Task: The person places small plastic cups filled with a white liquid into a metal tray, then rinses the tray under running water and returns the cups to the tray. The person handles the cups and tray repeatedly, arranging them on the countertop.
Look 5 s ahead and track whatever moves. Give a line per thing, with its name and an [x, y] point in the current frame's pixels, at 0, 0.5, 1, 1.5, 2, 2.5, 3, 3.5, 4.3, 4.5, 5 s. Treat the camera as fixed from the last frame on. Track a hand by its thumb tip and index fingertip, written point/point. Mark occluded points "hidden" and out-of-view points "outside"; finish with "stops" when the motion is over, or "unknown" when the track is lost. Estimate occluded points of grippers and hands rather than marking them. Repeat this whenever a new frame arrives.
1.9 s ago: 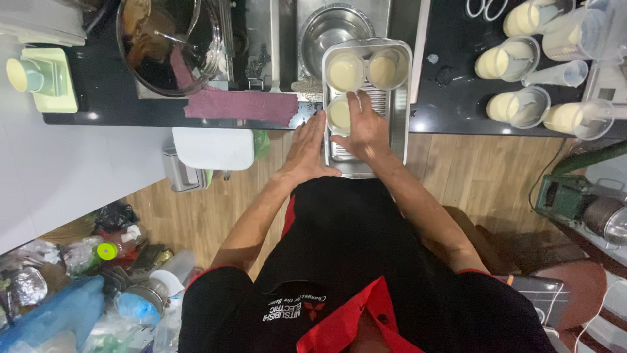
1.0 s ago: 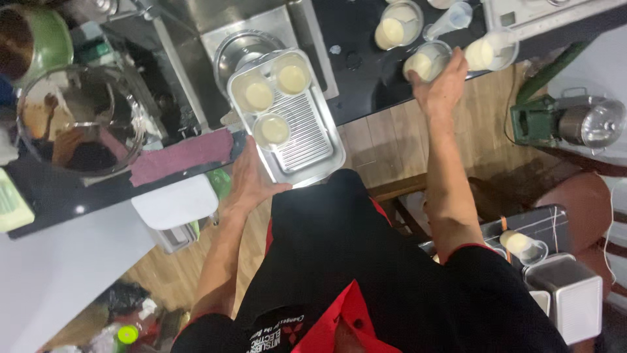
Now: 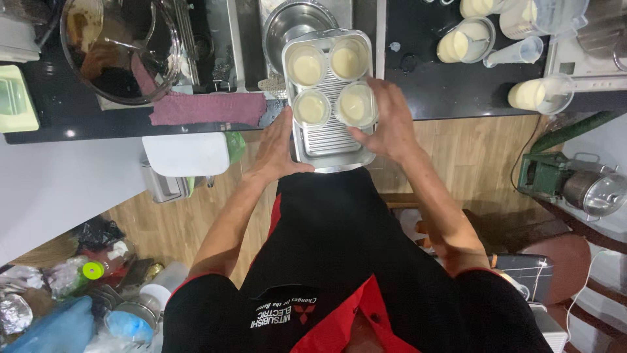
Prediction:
plastic cup of white liquid: [466, 42] [466, 42] [466, 42] [468, 41] [460, 54] [359, 137] [332, 146] [325, 150] [316, 149] stops
right hand: [352, 128]/[372, 78] [347, 124]/[361, 81] [345, 129]/[363, 83] [444, 55]/[494, 31] [444, 74]/[492, 34] [350, 162]/[374, 113] [330, 172]/[337, 128] [326, 168]/[335, 128] [317, 171]/[322, 130] [326, 167]/[333, 130] [463, 107]/[487, 93]

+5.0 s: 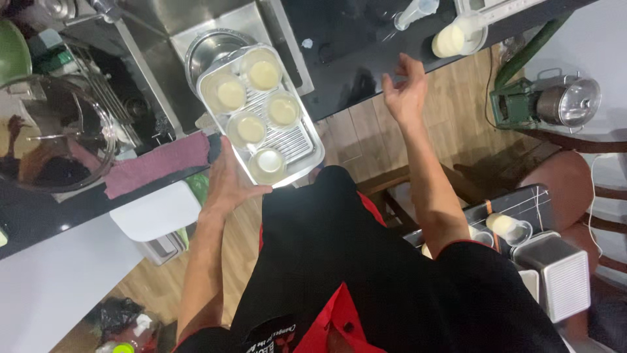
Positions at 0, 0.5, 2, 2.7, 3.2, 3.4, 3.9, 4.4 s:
plastic cup of white liquid: outside outside [319, 107] [301, 149] stops
right hand: [384, 77]/[400, 57] [369, 14]/outside [317, 133]/[316, 77] [303, 174]/[297, 128] [301, 178]/[295, 126] [301, 178]/[296, 126] [297, 178]/[293, 137] [292, 171]/[294, 133]

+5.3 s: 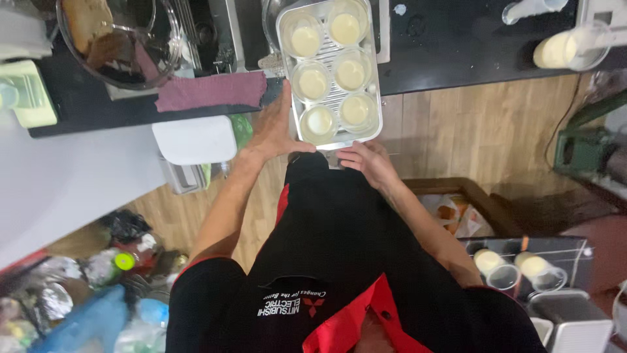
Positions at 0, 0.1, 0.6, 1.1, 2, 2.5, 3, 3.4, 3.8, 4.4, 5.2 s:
ribbed metal tray: [329, 72] [330, 71] [337, 73] [327, 69] [372, 129] [393, 161] [397, 190] [387, 217] [368, 250] [334, 320] outside
plastic cup of white liquid: [303, 36] [303, 35] [305, 40] [302, 35] [344, 89] [373, 119] [396, 146] [393, 175] [376, 208] [347, 283] outside
plastic cup of white liquid: [347, 24] [346, 24] [349, 24] [341, 20] [388, 83] [416, 121] [432, 158] [424, 193] [406, 226] [373, 304] outside
plastic cup of white liquid: [312, 81] [311, 81] [314, 83] [307, 78] [345, 134] [365, 160] [373, 181] [365, 205] [347, 234] [317, 303] outside
plastic cup of white liquid: [353, 71] [351, 71] [355, 72] [350, 69] [390, 130] [408, 166] [411, 199] [399, 228] [379, 260] [343, 332] outside
plastic cup of white liquid: [318, 124] [317, 123] [321, 124] [317, 119] [350, 172] [364, 200] [359, 220] [346, 239] [327, 267] [293, 333] outside
plastic cup of white liquid: [358, 113] [356, 113] [360, 112] [353, 107] [388, 165] [398, 199] [392, 226] [374, 251] [355, 280] [318, 346] outside
left hand: [312, 152]/[281, 79] [308, 152]/[281, 80] outside outside [365, 54]/[364, 51] [404, 89]/[403, 87] [437, 134]/[434, 134] [432, 170]/[431, 170] [414, 206]/[412, 204] [382, 293]/[380, 289] outside
right hand: [356, 142]/[349, 141] [355, 140]/[346, 140] [354, 140]/[348, 139] [351, 138]/[346, 133] [379, 192]/[374, 187] [388, 224]/[385, 217] [373, 244]/[368, 240] [355, 265]/[350, 261] [337, 295]/[334, 289] [299, 352]/[300, 345] outside

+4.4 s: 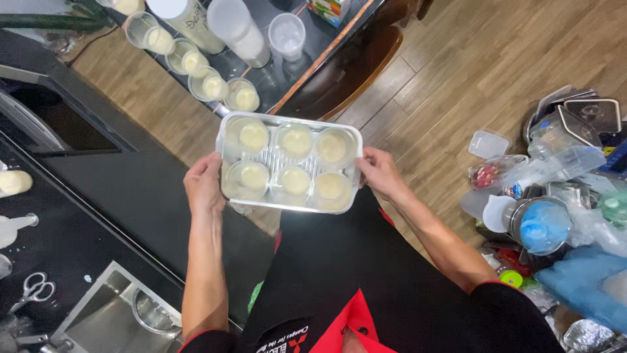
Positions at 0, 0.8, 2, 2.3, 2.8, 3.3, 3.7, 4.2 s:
ribbed metal tray: [288, 163] [398, 98] outside outside outside stops
plastic cup of white liquid: [248, 179] [344, 104] outside outside outside outside outside outside
plastic cup of white liquid: [249, 136] [362, 57] outside outside outside outside outside outside
plastic cup of white liquid: [294, 182] [386, 124] outside outside outside outside outside outside
plastic cup of white liquid: [295, 141] [406, 79] outside outside outside stops
plastic cup of white liquid: [332, 189] [425, 141] outside outside outside outside stops
plastic cup of white liquid: [335, 147] [451, 96] outside outside outside outside outside outside
left hand: [217, 156]/[221, 154] [325, 64]/[330, 69] outside outside outside outside outside outside
right hand: [356, 160]/[353, 162] [467, 118]/[461, 120] outside outside outside outside outside outside

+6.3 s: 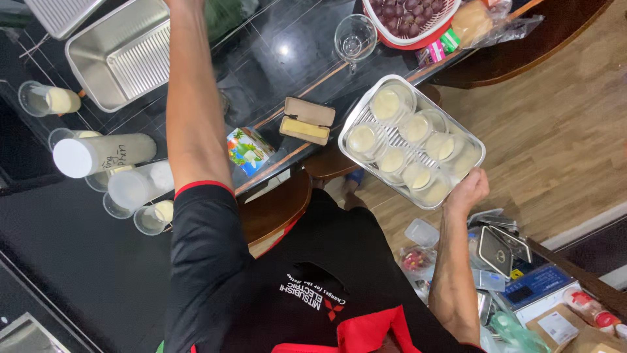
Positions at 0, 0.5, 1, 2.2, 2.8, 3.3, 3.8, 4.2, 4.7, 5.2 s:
clear stemmed glass: [355, 41] [355, 41] [354, 41] [261, 7] [264, 16] stops
tan glasses case with yellow cloth: [307, 121] [307, 121] [307, 121] [307, 121] [309, 129] [295, 134] [288, 134] stops
black smartphone: hidden hidden hidden hidden [334, 114] [334, 114] [334, 114] [334, 113] [332, 114] [303, 118]

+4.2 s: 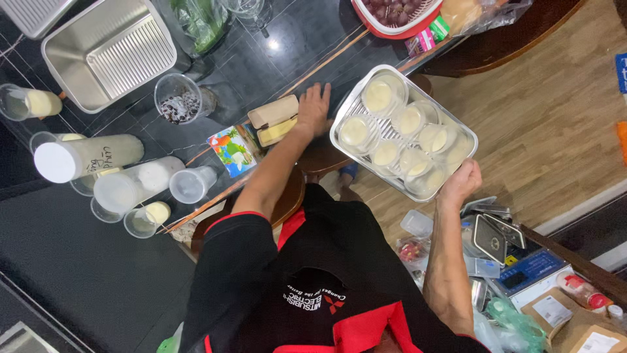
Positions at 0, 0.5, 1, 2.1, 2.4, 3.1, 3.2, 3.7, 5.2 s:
ribbed metal tray: [404, 133] [403, 132] [404, 131] [402, 133] [394, 127] [351, 81] [347, 71] [330, 50] [330, 37]
plastic cup of white liquid: [355, 132] [355, 132] [355, 131] [354, 131] [344, 124] [300, 78] [297, 68] [289, 44] [297, 31]
plastic cup of white liquid: [382, 94] [381, 95] [380, 94] [380, 94] [372, 88] [326, 38] [323, 27] [316, 8] [326, 3]
plastic cup of white liquid: [387, 155] [387, 154] [386, 153] [383, 153] [375, 146] [332, 105] [329, 96] [318, 75] [318, 62]
plastic cup of white liquid: [411, 120] [411, 120] [410, 119] [411, 119] [404, 115] [359, 70] [356, 59] [346, 41] [346, 34]
plastic cup of white liquid: [419, 170] [419, 169] [419, 167] [416, 169] [406, 164] [366, 127] [364, 118] [347, 99] [342, 90]
plastic cup of white liquid: [440, 140] [440, 140] [438, 139] [439, 141] [433, 137] [390, 96] [388, 87] [372, 69] [369, 65]
black smartphone: [324, 106] [323, 106] [293, 111] [276, 119] stops
left hand: [332, 122]/[326, 83] [333, 121]/[326, 84] [278, 133]/[279, 98] [345, 91]/[349, 92] [338, 83]/[341, 85] [292, 27]/[297, 31] [287, 17]/[292, 22] outside unknown
right hand: [467, 161]/[456, 166] [467, 160]/[456, 164] [466, 160]/[456, 163] [464, 160]/[452, 168] [456, 156]/[444, 162] [417, 116]/[405, 121] [412, 108]/[401, 113] [392, 88]/[380, 92] [379, 96]/[371, 103]

